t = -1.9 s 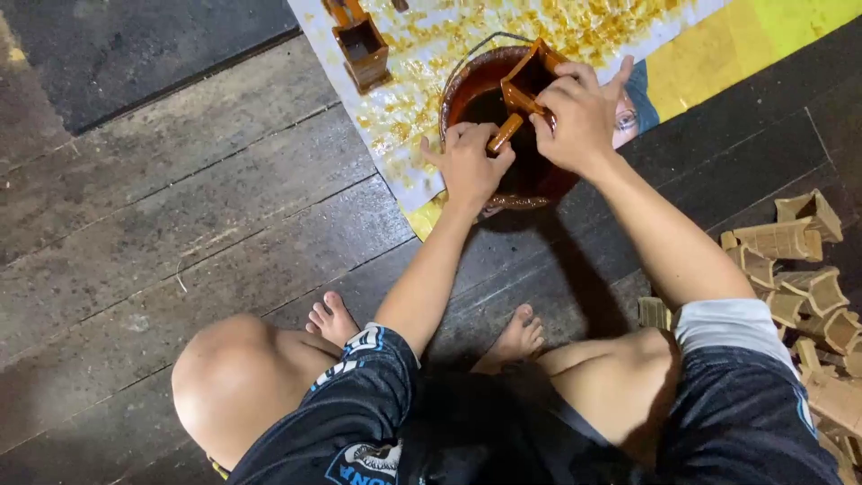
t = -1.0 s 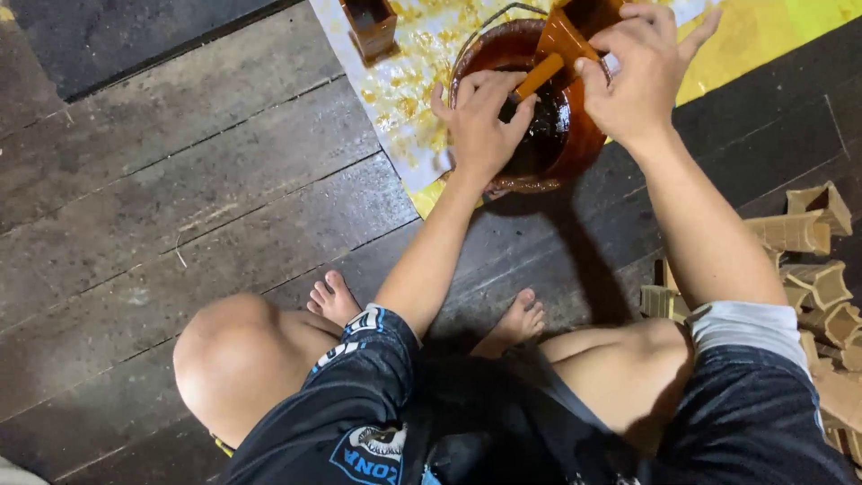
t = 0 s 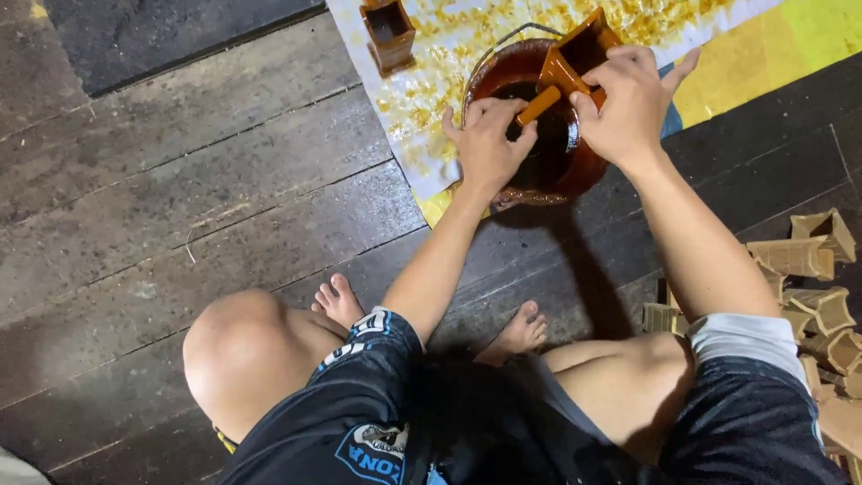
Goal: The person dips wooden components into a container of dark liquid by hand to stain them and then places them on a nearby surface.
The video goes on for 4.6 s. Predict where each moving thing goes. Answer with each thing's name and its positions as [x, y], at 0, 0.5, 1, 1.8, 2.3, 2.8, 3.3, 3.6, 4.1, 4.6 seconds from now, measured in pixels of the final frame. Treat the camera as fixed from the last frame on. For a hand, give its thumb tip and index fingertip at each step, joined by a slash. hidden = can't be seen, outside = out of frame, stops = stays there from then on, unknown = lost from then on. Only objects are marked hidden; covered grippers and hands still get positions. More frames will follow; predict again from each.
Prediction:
wooden box-shaped piece with handle: [576, 62] [576, 66] [569, 78] [569, 70] [568, 70] [566, 69] [563, 72] [562, 78] stops

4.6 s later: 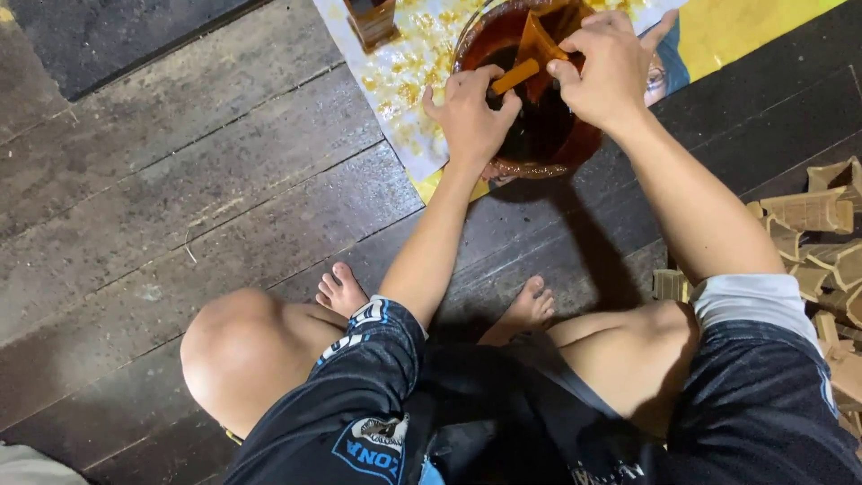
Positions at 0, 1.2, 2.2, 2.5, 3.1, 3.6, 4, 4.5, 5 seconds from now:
left hand: [510, 94]/[503, 77] [510, 91]/[504, 73] [511, 91]/[504, 72] [509, 91]/[504, 73] [512, 91]/[504, 72] [509, 93]/[503, 73] [509, 92]/[502, 73] [514, 82]/[504, 64] [494, 56]/[486, 35]

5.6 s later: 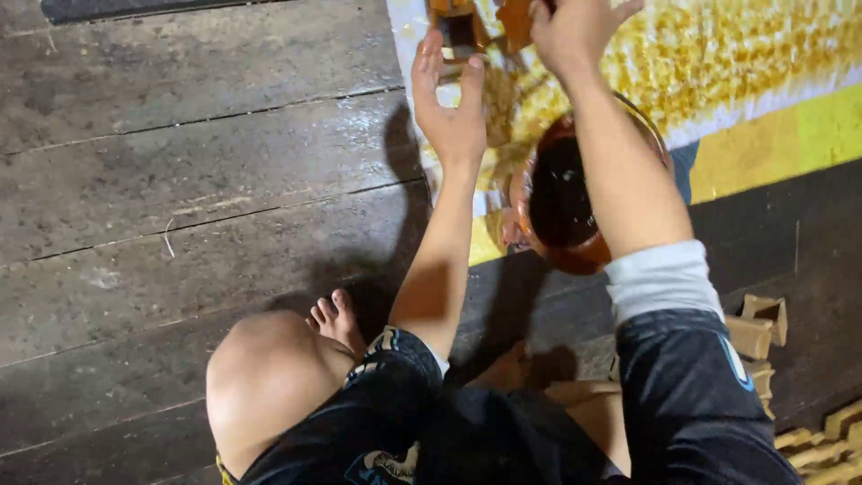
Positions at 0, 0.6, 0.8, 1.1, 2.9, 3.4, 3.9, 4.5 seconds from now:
wooden box-shaped piece with handle: [521, 19] [485, 0] outside [531, 5] hidden hidden hidden hidden
wooden box-shaped piece with handle: hidden hidden hidden hidden hidden [644, 174] [583, 164] [583, 167]
left hand: [472, 61]/[433, 35] [377, 31]/[340, 12] [392, 35]/[362, 15] [436, 50]/[411, 29] unknown
right hand: [547, 5]/[541, 4] [506, 10]/[505, 11] [504, 27]/[506, 32] [527, 49]/[521, 52] [639, 373]/[646, 378] [649, 224]/[660, 195] [586, 196]/[577, 189] [587, 193]/[576, 194]

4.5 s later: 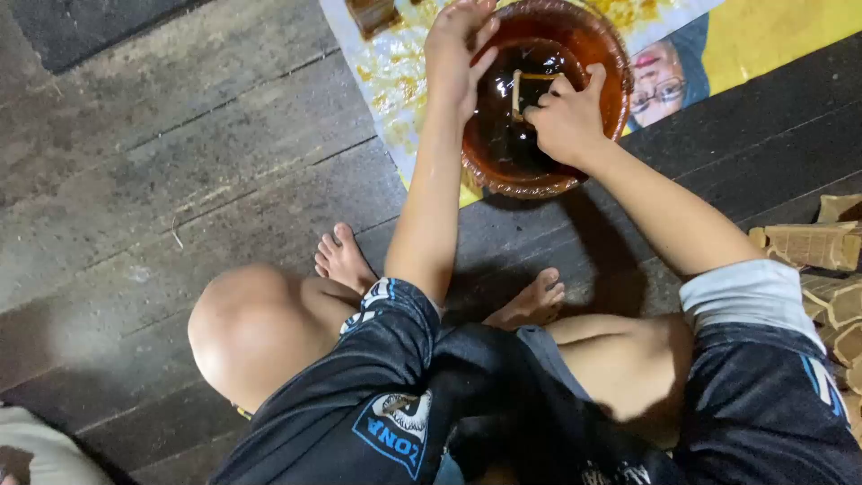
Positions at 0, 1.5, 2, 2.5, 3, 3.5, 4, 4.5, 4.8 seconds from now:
wooden box-shaped piece with handle: [536, 97] [551, 115] [502, 107] [524, 90] [539, 85] [535, 107] [539, 118] [526, 105] [522, 109]
left hand: [476, 20]/[476, 9] [539, 97]/[526, 88] [489, 63]/[514, 38] [489, 56]/[505, 26] [504, 92]/[506, 66] [511, 107]/[507, 86] [532, 112]/[524, 98] [508, 96]/[517, 68] [516, 83]/[522, 56]
right hand: [547, 125]/[537, 129] [551, 97]/[546, 78] [523, 122]/[514, 129] [535, 105]/[531, 93] [570, 95]/[573, 82] [559, 95]/[563, 77] [539, 111]/[534, 86] [539, 107]/[531, 77] [538, 106]/[541, 82]

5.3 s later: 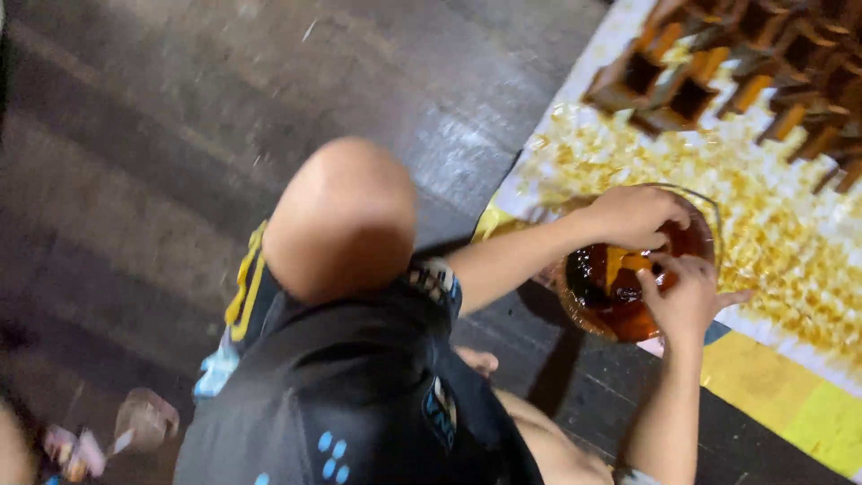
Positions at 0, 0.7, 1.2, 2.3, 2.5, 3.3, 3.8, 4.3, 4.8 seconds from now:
wooden box-shaped piece with handle: [628, 265] [622, 256] [629, 264] [677, 249] [678, 247] [663, 264] [639, 283] [637, 283] [643, 285]
left hand: [659, 230]/[687, 220] [646, 229]/[671, 224] [648, 260]/[669, 251] [651, 252]/[677, 235] [665, 241]/[689, 219] [659, 252]/[667, 235] [672, 239]/[683, 224] stops
right hand: [643, 265]/[656, 255] [642, 256]/[658, 247] [651, 272]/[664, 256] [693, 271]/[702, 268] [690, 273]/[700, 267] [693, 289]/[693, 278] [673, 303]/[682, 287] [667, 306]/[677, 288] [674, 305]/[684, 288]

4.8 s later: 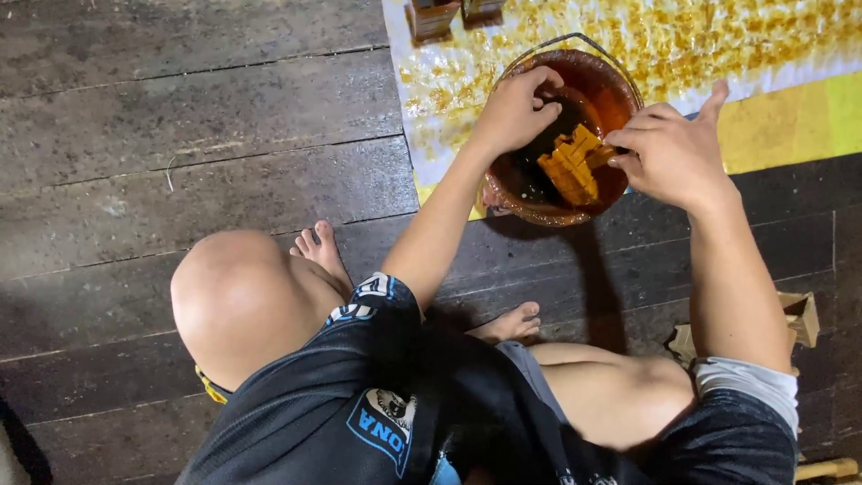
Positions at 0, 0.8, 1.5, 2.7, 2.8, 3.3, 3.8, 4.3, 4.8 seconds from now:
wooden box-shaped piece with handle: [575, 164] [580, 164] [581, 163] [605, 106] [606, 110] [602, 116] [580, 165] [618, 107] [597, 116]
left hand: [561, 107]/[562, 88] [558, 105]/[560, 87] [561, 106]/[564, 88] [583, 155]/[591, 103] [577, 140]/[584, 106] [564, 113]/[571, 89] [554, 94]/[563, 76] [591, 133]/[601, 93] [569, 112]/[568, 97]
right hand: [611, 160]/[608, 139] [617, 156]/[619, 139] [617, 154]/[615, 139] [671, 100]/[677, 86] [676, 97]/[680, 87] [664, 120]/[670, 107] [621, 145]/[625, 135] [691, 89]/[697, 79] [648, 86]/[675, 56]

